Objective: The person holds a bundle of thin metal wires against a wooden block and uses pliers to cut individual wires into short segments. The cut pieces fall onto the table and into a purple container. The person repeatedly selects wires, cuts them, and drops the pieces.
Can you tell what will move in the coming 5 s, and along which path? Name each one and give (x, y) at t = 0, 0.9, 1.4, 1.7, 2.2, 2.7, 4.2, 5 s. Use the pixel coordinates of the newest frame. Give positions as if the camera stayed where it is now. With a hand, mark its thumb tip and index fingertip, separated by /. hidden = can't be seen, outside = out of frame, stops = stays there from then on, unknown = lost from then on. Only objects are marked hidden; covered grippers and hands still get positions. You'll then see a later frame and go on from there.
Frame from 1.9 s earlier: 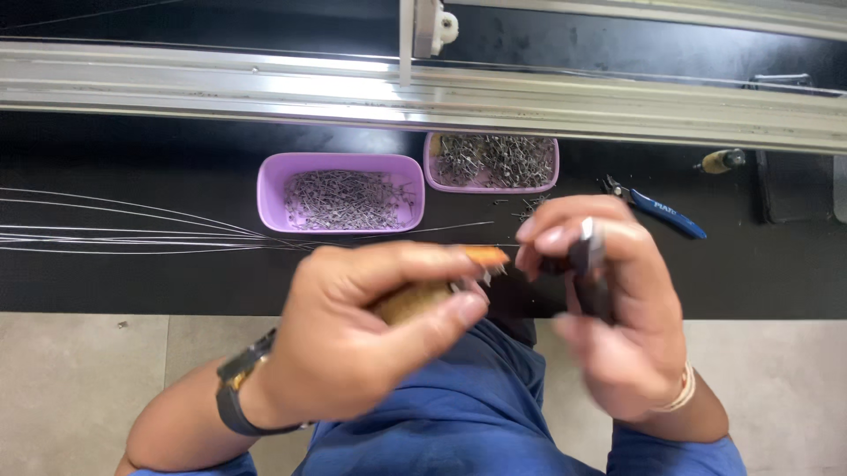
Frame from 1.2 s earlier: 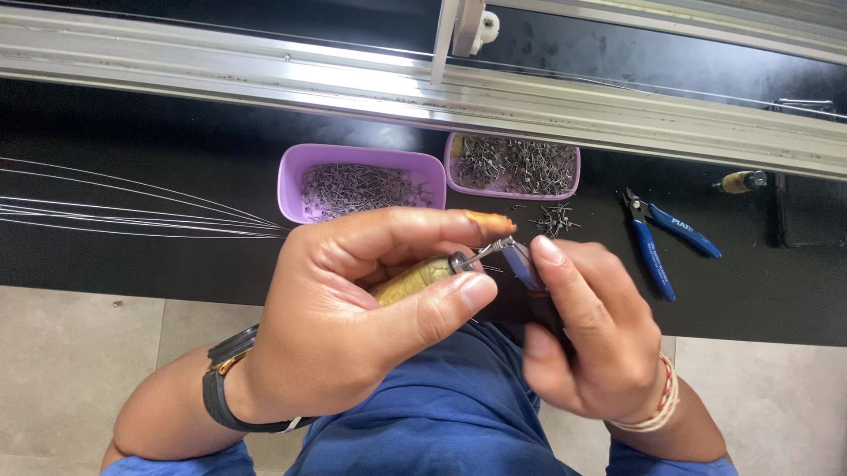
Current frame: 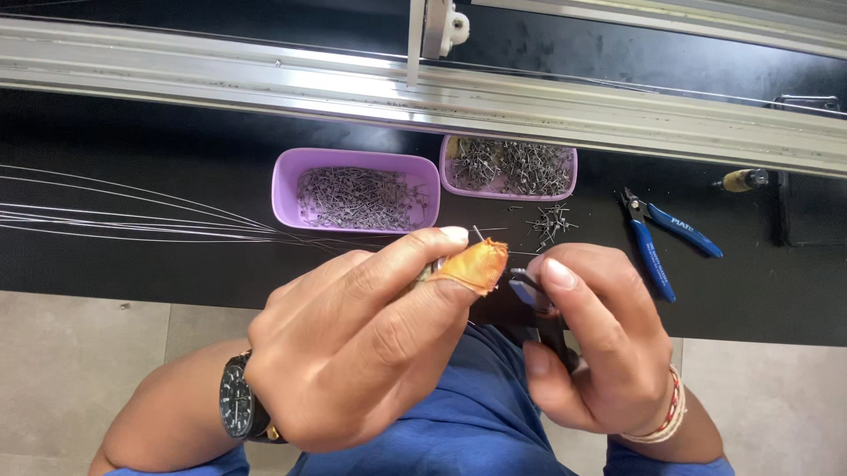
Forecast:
wooden-handled metal rod tool: (426, 272) (408, 276) (398, 280) (392, 283) hidden hidden hidden hidden
black-handled flat-nose pliers: (545, 315) (550, 307) (549, 331) (592, 320) (530, 353) (526, 350) (612, 353) (584, 324)
blue-handled wire cutters: (654, 231) (654, 231) (654, 231) (654, 231) (654, 231) (654, 231) (606, 301) (590, 288)
small coiled wire spring: (482, 238) (491, 245) (501, 284) (468, 272) (421, 373) (437, 366) (528, 311) hidden
left hand: (472, 294)/(470, 272) (466, 286)/(477, 248) (479, 294)/(487, 284) (472, 312)/(452, 271) (415, 394)/(424, 355) (445, 381)/(433, 343) (515, 315)/(523, 296) (509, 297)/(510, 288)
right hand: (541, 349)/(554, 275) (558, 351)/(550, 260) (565, 367)/(531, 287) (591, 350)/(580, 274) (546, 369)/(503, 357) (537, 377)/(510, 341) (609, 332)/(626, 314) (596, 309)/(621, 298)

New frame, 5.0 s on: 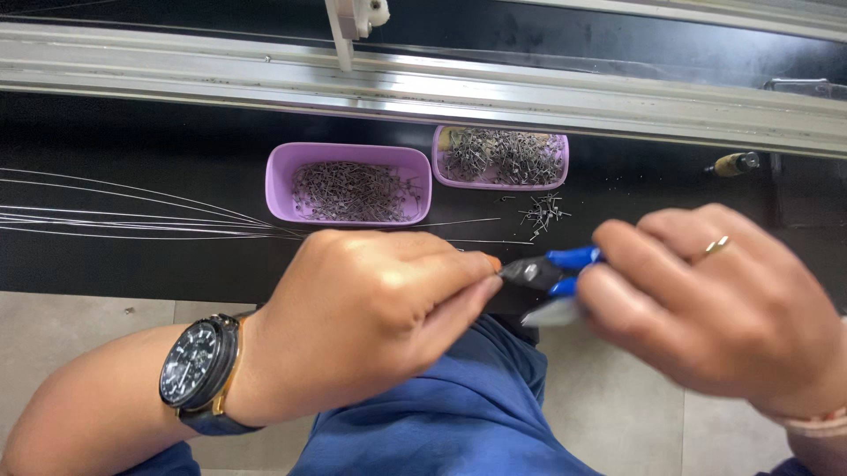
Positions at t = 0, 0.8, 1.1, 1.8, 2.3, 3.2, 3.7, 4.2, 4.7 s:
wooden-handled metal rod tool: hidden hidden hidden (464, 289) (453, 277) (442, 303) (388, 243) (390, 263) (391, 265)
black-handled flat-nose pliers: (569, 309) (516, 209) (521, 212) (628, 300) (589, 325) (584, 296) (525, 271) (527, 293) (525, 287)
blue-handled wire cutters: (572, 272) (639, 207) stops
small coiled wire spring: hidden hidden hidden (542, 239) (521, 233) (490, 220) (470, 211) (480, 234) (485, 234)
left hand: (491, 284)/(493, 275) (346, 204)/(350, 175) (348, 209)/(346, 183) (524, 291)/(536, 234) (512, 273)/(524, 224) (498, 310)/(516, 270) (448, 252)/(471, 195) (450, 275)/(463, 234) (453, 275)/(462, 238)
right hand: (580, 294)/(605, 283) (524, 205)/(510, 198) (528, 210)/(517, 197) (552, 259)/(623, 271) (542, 280)/(584, 294) (523, 286)/(558, 266) (523, 307)/(533, 225) (558, 326)/(511, 251) (532, 326)/(523, 246)

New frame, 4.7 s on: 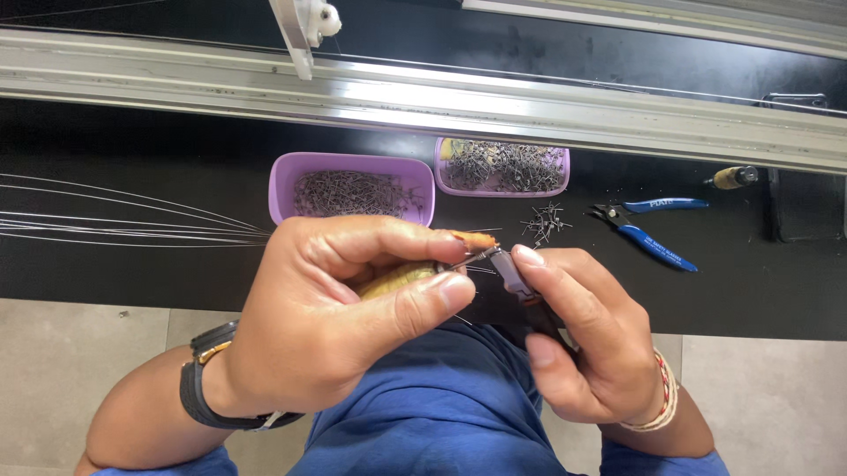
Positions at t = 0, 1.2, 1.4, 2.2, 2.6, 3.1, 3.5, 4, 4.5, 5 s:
wooden-handled metal rod tool: (401, 279) (404, 284) (400, 280) (406, 302) hidden hidden hidden (298, 235) (381, 264) (481, 299)
black-handled flat-nose pliers: (532, 301) (547, 318) (548, 311) (567, 327) (559, 363) (522, 385) (628, 277) (555, 258) (610, 242) (568, 248)
small coiled wire spring: (494, 249) (487, 259) (485, 250) (481, 291) (386, 392) (405, 422) hidden hidden hidden hidden
left hand: (463, 290)/(471, 253) (465, 296)/(478, 256) (462, 289)/(472, 253) (480, 333)/(473, 281) (410, 399)/(391, 366) (393, 432)/(403, 398) (375, 272)/(352, 268) (332, 199)/(331, 175) (484, 311)/(493, 288) (496, 310)/(537, 293)
right hand: (539, 340)/(530, 260) (568, 353)/(520, 271) (558, 363)/(533, 266) (573, 383)/(540, 286) (572, 371)/(536, 364) (510, 368)/(467, 392) (600, 275)/(610, 222) (561, 257)/(538, 248) (572, 278)/(582, 241) (545, 286)/(542, 252)

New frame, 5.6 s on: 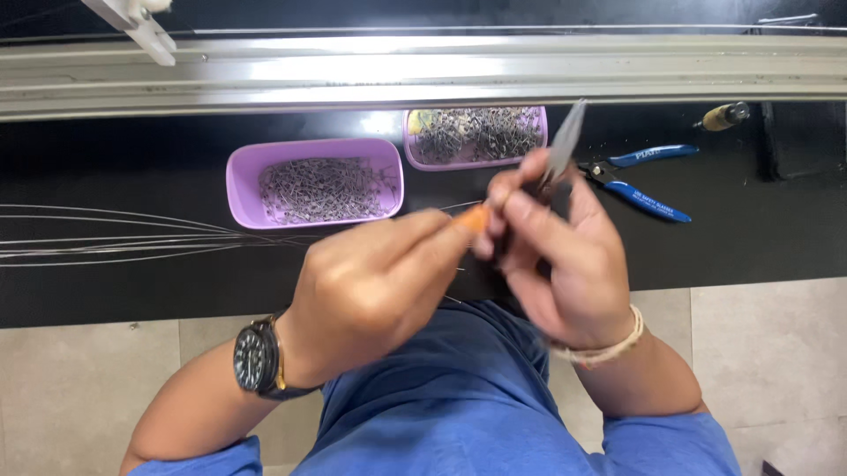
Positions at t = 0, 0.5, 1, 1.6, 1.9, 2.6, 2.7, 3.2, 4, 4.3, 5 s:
wooden-handled metal rod tool: hidden hidden hidden hidden hidden (371, 270) (373, 271) (354, 289) (374, 257) (375, 279) (357, 278)
black-handled flat-nose pliers: (545, 185) (536, 258) (546, 254) (623, 277) (584, 251) (513, 275) (511, 271) (532, 294) (523, 296) (508, 290) (517, 295)
small coiled wire spring: hidden (491, 254) hidden hidden hidden (485, 222) (493, 225) (477, 254) (454, 206) (464, 216) (473, 236)
left hand: (454, 243)/(475, 224) (430, 255)/(436, 238) (447, 289)/(450, 260) (497, 305)/(512, 283) (491, 305)/(506, 267) (440, 275)/(447, 223) (443, 279)/(454, 227) (423, 307)/(431, 261) (420, 267)/(425, 248) (404, 312)/(432, 266) (422, 282)/(435, 242)
right hand: (510, 204)/(522, 174) (513, 254)/(518, 249) (502, 255)/(514, 244) (545, 291)/(585, 272) (570, 296)/(554, 248) (512, 303)/(524, 233) (505, 301)/(519, 230) (541, 343)/(521, 244) (519, 320)/(533, 246) (491, 312)/(506, 244) (527, 350)/(512, 250)

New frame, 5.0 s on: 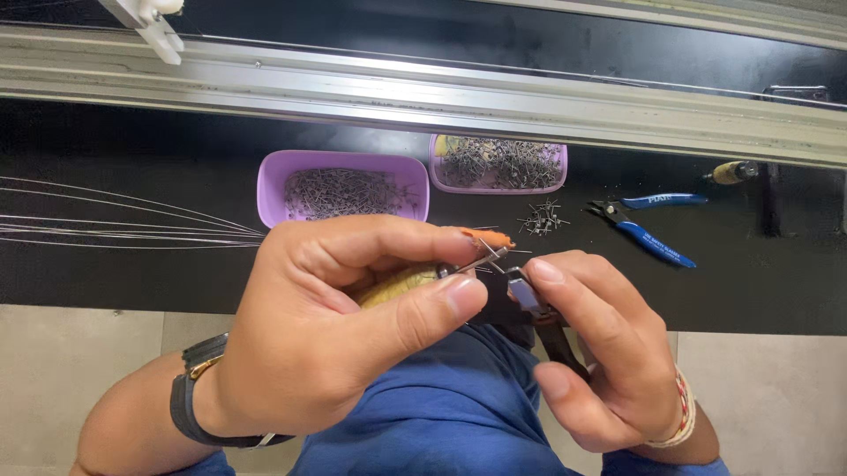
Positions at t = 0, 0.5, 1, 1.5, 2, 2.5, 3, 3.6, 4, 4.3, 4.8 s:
wooden-handled metal rod tool: (404, 284) (402, 314) (322, 327) (314, 304) (306, 284) (298, 238) (342, 267) (408, 297) (495, 305) (480, 303) (484, 299)
black-handled flat-nose pliers: (544, 317) (546, 350) (536, 347) (472, 377) (604, 298) (600, 232) (587, 231) (600, 237) (597, 248) (579, 246) (582, 250)
small coiled wire spring: (496, 255) (505, 317) (386, 336) (365, 419) hidden hidden hidden hidden hidden hidden hidden
left hand: (469, 295)/(481, 258) (478, 333)/(476, 313) (401, 347)/(376, 321) (348, 438)/(356, 395) (382, 291)/(356, 261) (323, 199)/(329, 175) (377, 235)/(380, 212) (452, 293)/(452, 243) (521, 309)/(558, 297) (503, 304)/(544, 290) (503, 308)/(543, 286)
right hand: (550, 372)/(542, 273) (562, 384)/(526, 312) (548, 375)/(527, 340) (458, 363)/(425, 384) (580, 300)/(606, 240) (595, 235)/(591, 223) (595, 237)/(576, 219) (586, 242)/(589, 224) (571, 286)/(570, 248) (558, 280)/(554, 245) (552, 282)/(553, 249)

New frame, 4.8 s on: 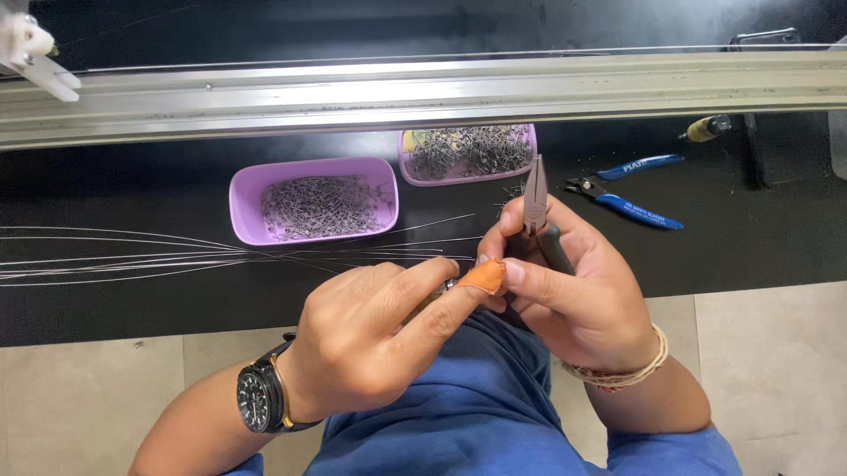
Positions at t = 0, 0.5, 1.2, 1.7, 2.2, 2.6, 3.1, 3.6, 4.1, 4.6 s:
wooden-handled metal rod tool: (434, 295) (364, 271) (343, 278) (332, 290) (344, 297) (347, 259) (334, 290) (329, 298) (334, 299) (310, 324)
black-handled flat-nose pliers: (535, 231) (527, 244) (481, 265) (500, 292) (508, 293) (486, 281) (487, 295) (491, 301) (495, 319) (490, 353)
small coiled wire spring: hidden (437, 231) (438, 233) (420, 254) (449, 256) (410, 209) (433, 245) (437, 255) (440, 287) (318, 409)
left hand: (456, 302)/(492, 274) (420, 275)/(429, 231) (403, 283)/(414, 232) (394, 301)/(406, 255) (407, 302)/(419, 259) (399, 262)/(386, 250) (399, 291)/(403, 247) (390, 305)/(404, 259) (408, 308)/(410, 284) (320, 423)/(312, 387)
right hand: (507, 268)/(507, 233) (545, 292)/(496, 223) (477, 295)/(485, 237) (514, 342)/(492, 249) (520, 350)/(502, 249) (483, 311)/(486, 240) (501, 333)/(479, 251) (503, 345)/(481, 256) (514, 365)/(477, 281) (515, 374)/(467, 359)

